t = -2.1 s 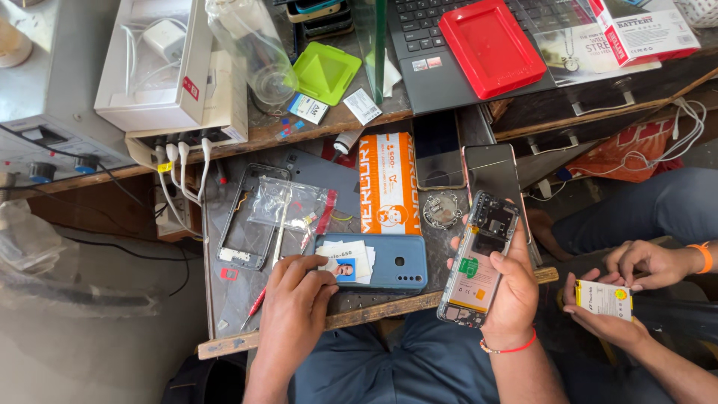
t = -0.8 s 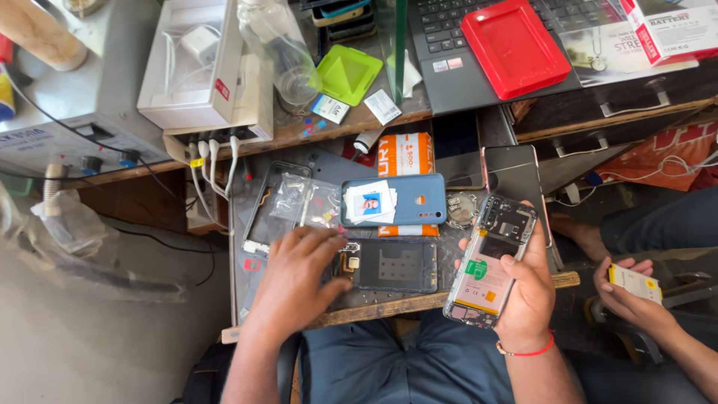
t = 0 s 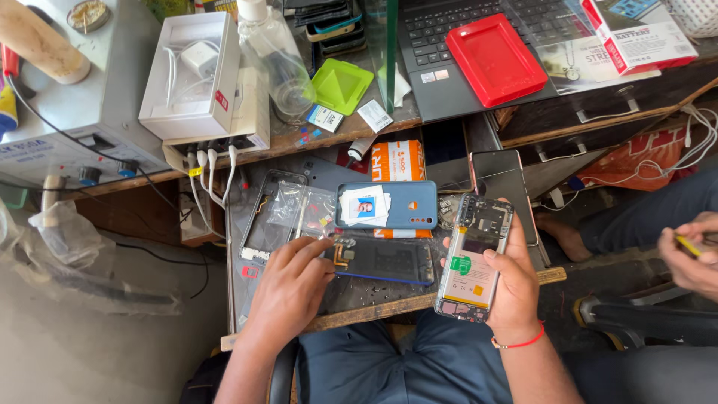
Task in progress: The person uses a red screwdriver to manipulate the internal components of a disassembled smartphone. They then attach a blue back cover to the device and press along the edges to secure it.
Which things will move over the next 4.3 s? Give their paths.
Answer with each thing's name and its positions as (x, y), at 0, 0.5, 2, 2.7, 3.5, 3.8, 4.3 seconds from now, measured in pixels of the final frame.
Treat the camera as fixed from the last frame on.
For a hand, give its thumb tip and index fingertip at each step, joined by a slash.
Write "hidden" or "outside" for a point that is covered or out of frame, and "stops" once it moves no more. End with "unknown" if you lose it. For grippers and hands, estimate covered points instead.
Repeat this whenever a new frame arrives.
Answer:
disassembled smartphone: (475, 258) (470, 258) (441, 291) (453, 273) (457, 274) (455, 271) (464, 258)
blue phone back cover: (383, 260) (375, 272) (419, 220) (425, 216) (389, 244) (393, 249) (464, 265)
left hand: (328, 277)/(327, 268) (307, 246)/(305, 243) (409, 232)/(358, 184) (454, 261)/(398, 183) (346, 283)/(377, 207) (354, 293)/(384, 217) (449, 328)/(448, 250)
right hand: (489, 255)/(496, 198) (480, 257)/(507, 192) (437, 269)/(438, 259) (432, 286)/(441, 268) (462, 261)/(453, 250) (462, 256)/(451, 243) (459, 252)/(491, 197)

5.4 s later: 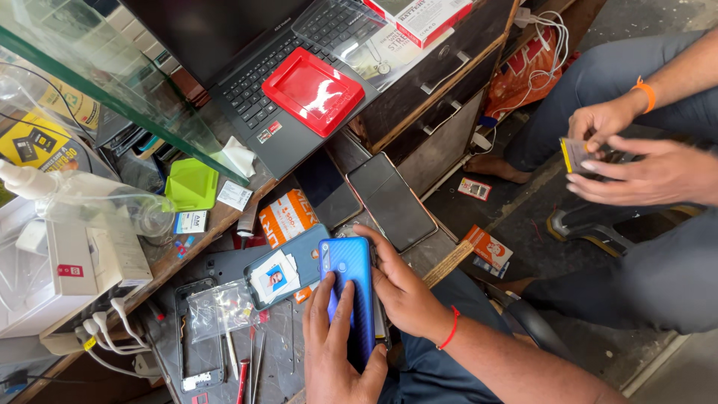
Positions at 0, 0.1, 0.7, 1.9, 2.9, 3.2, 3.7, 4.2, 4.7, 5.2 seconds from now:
disassembled smartphone: (371, 297) (373, 298) (374, 300) (379, 303) (378, 304) (380, 304) (380, 306) (371, 297) (355, 292) (354, 288)
blue phone back cover: (348, 299) (348, 301) (348, 304) (353, 313) (353, 314) (354, 314) (354, 319) (342, 303) (352, 293) (354, 288)
left hand: (378, 353)/(347, 285) (377, 354)/(346, 287) (379, 358)/(346, 292) (394, 361)/(352, 306) (393, 362)/(355, 309) (393, 364)/(355, 309) (395, 367)/(353, 313) (384, 349)/(343, 291) (378, 337)/(336, 286) (347, 326)/(327, 295)
right hand: (365, 269)/(355, 228) (365, 270)/(355, 228) (366, 271)/(355, 229) (377, 272)/(357, 242) (369, 283)/(358, 237) (369, 278)/(358, 239) (369, 277)/(354, 245) (365, 266)/(352, 231) (379, 242)/(351, 232) (371, 253)/(356, 231)

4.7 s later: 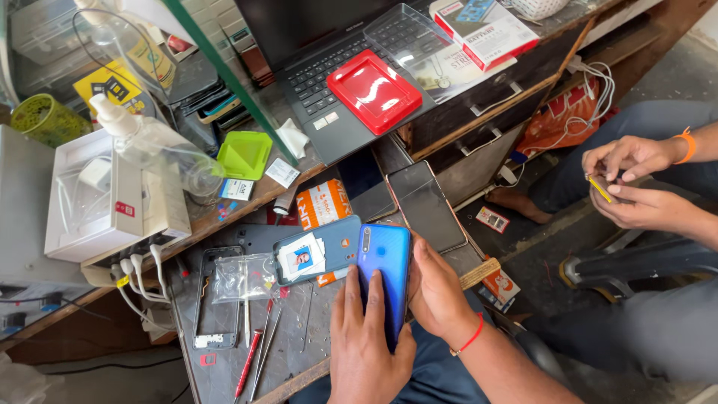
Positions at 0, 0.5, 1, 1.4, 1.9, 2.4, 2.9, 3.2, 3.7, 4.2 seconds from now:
disassembled smartphone: (386, 283) (385, 279) (325, 299) (334, 299) (334, 304) (337, 305) (334, 301) (328, 295) (338, 292) (348, 297)
blue phone back cover: (383, 283) (385, 279) (325, 299) (335, 304) (335, 309) (337, 309) (334, 302) (328, 295) (342, 294) (356, 301)
left hand: (400, 330)/(370, 272) (371, 314)/(354, 282) (273, 314)/(289, 294) (275, 326)/(296, 307) (272, 334)/(295, 308) (271, 330)/(300, 313) (275, 327)/(291, 302) (277, 316)/(286, 289) (292, 323)/(321, 299) (323, 360)/(338, 315)
right hand: (419, 240)/(390, 226) (409, 248)/(396, 225) (373, 268)/(355, 260) (377, 288)/(365, 276) (383, 282)/(362, 279) (367, 292)/(358, 284) (373, 275)/(361, 266) (363, 288)/(363, 233) (359, 285)/(364, 235) (345, 319)/(364, 247)

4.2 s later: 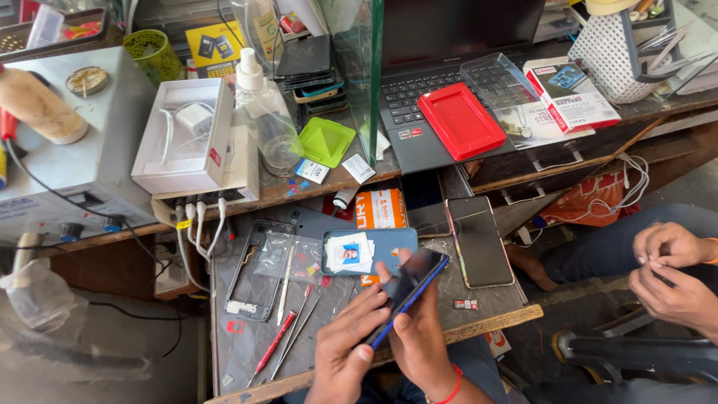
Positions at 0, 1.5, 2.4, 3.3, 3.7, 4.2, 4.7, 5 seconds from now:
disassembled smartphone: (404, 294) (423, 274) (415, 267) (363, 287) (357, 302) (379, 309) (374, 262) (369, 263)
blue phone back cover: (411, 300) hidden hidden hidden hidden hidden (373, 258) (375, 260)
left hand: (371, 346)/(386, 309) (421, 326)/(393, 264) (422, 320)/(393, 263) (329, 266)/(344, 273) (310, 260)/(307, 238) (343, 247)/(344, 242) (386, 297)/(357, 250) (381, 299)/(353, 253)
right hand: (404, 313)/(422, 253) (449, 281)/(405, 255) (434, 284)/(408, 261) (388, 326)/(377, 273) (380, 318)/(370, 284) (427, 292)/(370, 297) (388, 312)/(383, 264) (387, 309)/(384, 263)

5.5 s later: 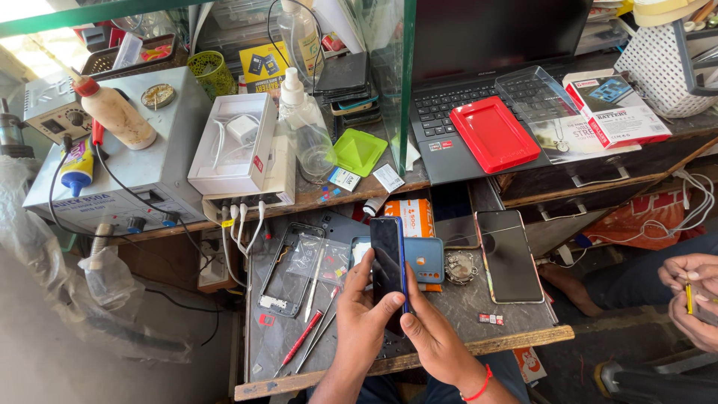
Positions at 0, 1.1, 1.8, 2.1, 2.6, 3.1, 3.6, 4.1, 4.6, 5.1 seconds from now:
disassembled smartphone: (388, 273) (384, 292) (414, 311) (419, 320) (415, 303) (423, 309) (421, 311) (420, 319) (425, 314) (428, 309)
blue phone back cover: (403, 267) hidden hidden hidden hidden (425, 291) (422, 297) (424, 311) (426, 308) (430, 306)
left hand: (403, 296)/(373, 251) (365, 284)/(371, 265) (375, 292)/(379, 273) (383, 284)/(391, 281) (361, 277)/(378, 275) (374, 287)/(387, 282) (378, 297)/(382, 286) (398, 310)/(388, 303) (408, 315)/(405, 297) (429, 318)/(424, 291)
right hand: (406, 316)/(408, 269) (402, 320)/(396, 277) (442, 331)/(422, 305) (446, 336)/(427, 303) (473, 314)/(451, 305) (486, 309)/(461, 294) (459, 313)/(458, 297) (444, 321)/(443, 308) (441, 320)/(439, 307) (437, 317)/(438, 302)

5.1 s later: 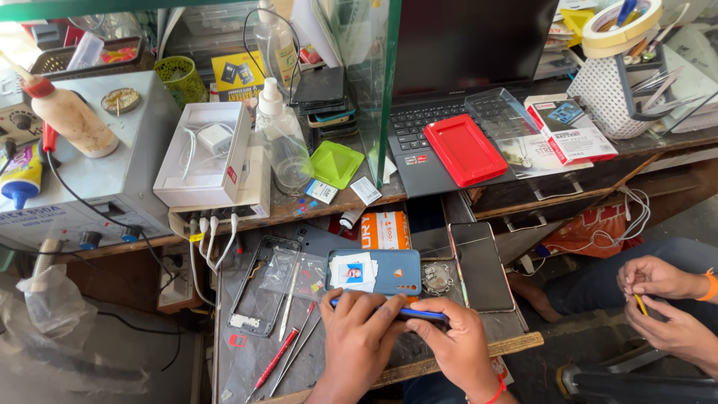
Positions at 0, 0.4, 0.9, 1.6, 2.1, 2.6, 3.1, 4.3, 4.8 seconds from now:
disassembled smartphone: (404, 315) (404, 316) (399, 315) (394, 319) (372, 321) (363, 318) (370, 322) (384, 323) (381, 323)
blue phone back cover: (406, 312) (404, 304) (401, 296) (395, 303) (379, 305) (363, 307) (370, 313) (384, 319) (381, 319)
left hand: (406, 324)/(400, 298) (398, 318)/(386, 303) (391, 317)/(380, 303) (401, 326)/(371, 287) (357, 305)/(359, 287) (367, 323)/(350, 301) (354, 316)/(339, 304) (387, 329)/(368, 312) (385, 328)/(368, 313)
right hand: (412, 323)/(412, 308) (419, 320)/(414, 296) (424, 317)/(415, 292) (427, 315)/(406, 295) (392, 323)/(389, 305) (384, 322)/(380, 302) (400, 327)/(396, 313) (440, 323)/(420, 309) (405, 325)/(412, 315)

